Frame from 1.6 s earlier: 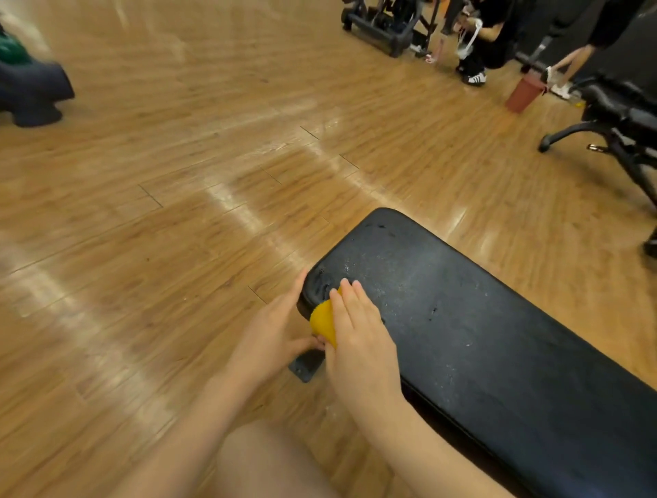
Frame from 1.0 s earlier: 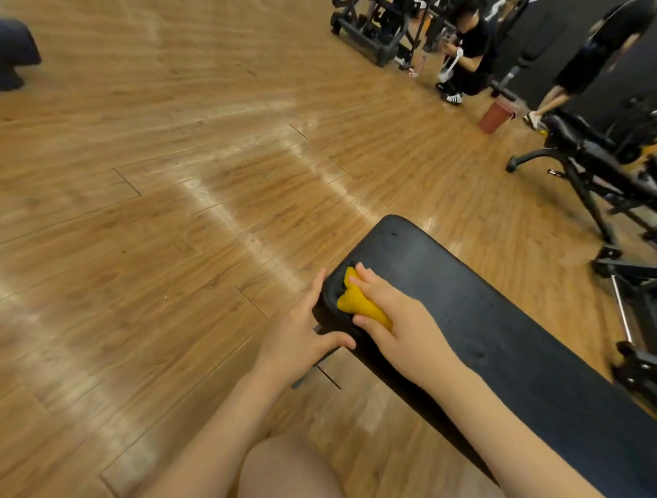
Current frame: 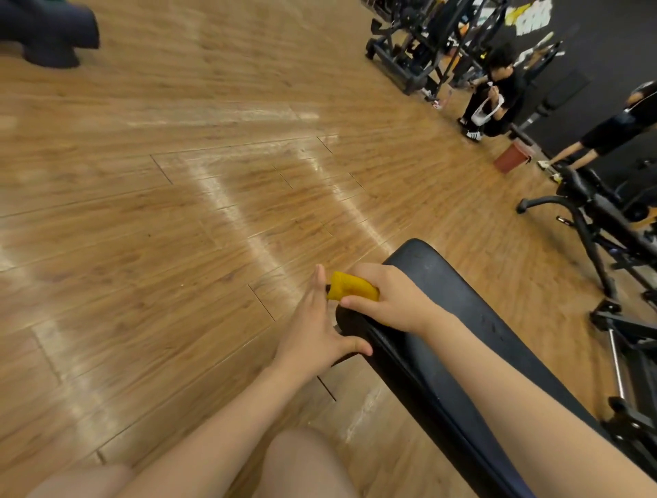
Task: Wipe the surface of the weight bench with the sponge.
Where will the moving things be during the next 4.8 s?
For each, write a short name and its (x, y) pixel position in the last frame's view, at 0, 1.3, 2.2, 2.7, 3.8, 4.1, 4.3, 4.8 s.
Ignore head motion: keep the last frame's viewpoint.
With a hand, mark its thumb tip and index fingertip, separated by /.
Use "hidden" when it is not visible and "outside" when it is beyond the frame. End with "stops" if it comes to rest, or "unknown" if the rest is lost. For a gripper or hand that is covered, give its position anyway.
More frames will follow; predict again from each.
yellow sponge: (352, 287) (350, 337) (375, 275) (393, 261) (404, 248) (402, 250) (425, 236) (458, 264)
left hand: (376, 344)/(318, 258) (362, 377)/(342, 275) (379, 332)/(369, 289) (391, 337)/(374, 289) (391, 299)/(366, 287) (409, 291)/(371, 256) stops
right hand: (334, 296)/(349, 296) (356, 346)/(340, 331) (362, 278)/(367, 276) (379, 262)/(381, 260) (395, 251)/(394, 247) (391, 256)/(391, 253) (412, 241)/(415, 238) (442, 264)/(455, 272)

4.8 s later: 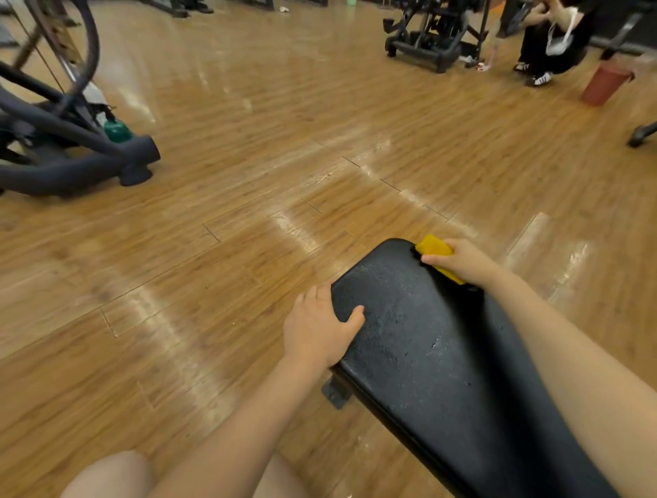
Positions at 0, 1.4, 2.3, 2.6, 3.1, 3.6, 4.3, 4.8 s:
yellow sponge: (437, 254) (515, 277) (648, 386) outside outside outside outside outside
left hand: (361, 299)/(327, 272) (442, 332)/(423, 278) (481, 363)/(455, 309) (479, 361)/(455, 310) (647, 481)/(634, 413) outside/(636, 415) outside/(635, 413) outside/(633, 414)
right hand: (421, 258)/(436, 263) (503, 274)/(496, 266) (633, 386)/(624, 372) outside outside outside outside outside

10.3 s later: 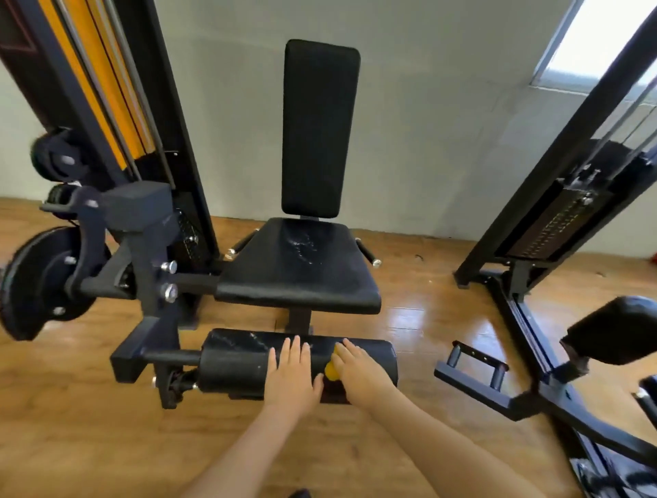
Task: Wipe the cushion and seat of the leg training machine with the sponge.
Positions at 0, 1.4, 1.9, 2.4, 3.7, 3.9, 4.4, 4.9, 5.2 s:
yellow sponge: (333, 369) (285, 294) (270, 309) (260, 344) (241, 381) (317, 373) (272, 377) (248, 359) (325, 358)
left hand: (322, 365)/(305, 333) (343, 333)/(322, 355) (349, 339)/(330, 360) (350, 343)/(329, 363) (350, 342)/(345, 386) (349, 343)/(344, 387) (350, 345)/(343, 389) (351, 362)/(339, 395) (358, 346)/(353, 381)
right hand: (345, 375)/(329, 343) (291, 287)/(278, 294) (275, 305)/(257, 310) (269, 337)/(248, 345) (242, 376)/(236, 380) (317, 371)/(311, 388) (271, 374)/(259, 384) (253, 354)/(236, 365) (329, 354)/(317, 367)

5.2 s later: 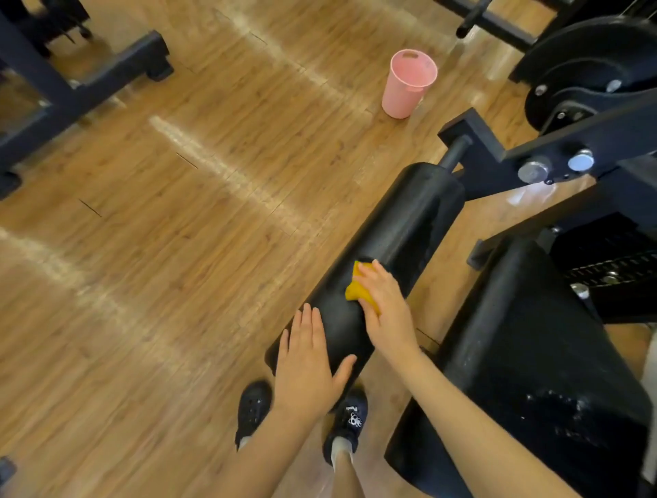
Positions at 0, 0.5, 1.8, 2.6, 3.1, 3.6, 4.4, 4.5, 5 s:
yellow sponge: (358, 286) (428, 179) (359, 302) (365, 327) (410, 241) (415, 381) (605, 455) (628, 462) (653, 410)
large black roller cushion: (372, 275) (375, 279) (372, 276) (368, 275) (362, 275) (367, 274) (359, 265) stops
left hand: (348, 346)/(313, 315) (345, 351)/(314, 300) (313, 319)/(309, 313) (348, 330)/(322, 292) (340, 326)/(321, 289) (339, 327)/(324, 294) (540, 432)/(546, 388) (551, 439)/(558, 399) (530, 439)/(517, 399)
right hand: (360, 291)/(354, 271) (428, 183)/(433, 161) (369, 318)/(352, 289) (363, 339)/(360, 308) (409, 249)/(413, 226) (414, 394)/(410, 361) (608, 464)/(601, 440) (630, 470)/(621, 447) (654, 417)/outside

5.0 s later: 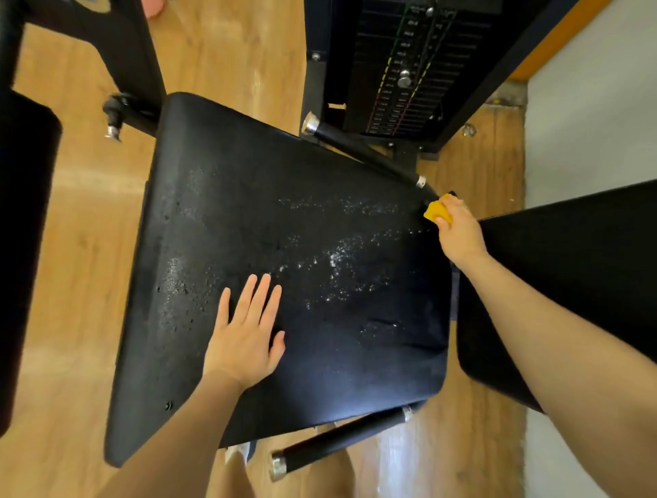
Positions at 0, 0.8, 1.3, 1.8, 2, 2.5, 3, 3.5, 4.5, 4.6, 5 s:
yellow sponge: (438, 211) (435, 309) (414, 385) (432, 210) (429, 207) (424, 300) (410, 373) (383, 402) (405, 247) (402, 280) (378, 377)
right hand: (438, 219)/(442, 196) (426, 320)/(444, 295) (413, 396)/(422, 367) (438, 218)/(442, 194) (427, 218)/(438, 191) (423, 314)/(429, 284) (407, 385)/(416, 358) (380, 413)/(392, 382) (407, 263)/(414, 231) (404, 295)/(408, 263) (381, 397)/(376, 361)

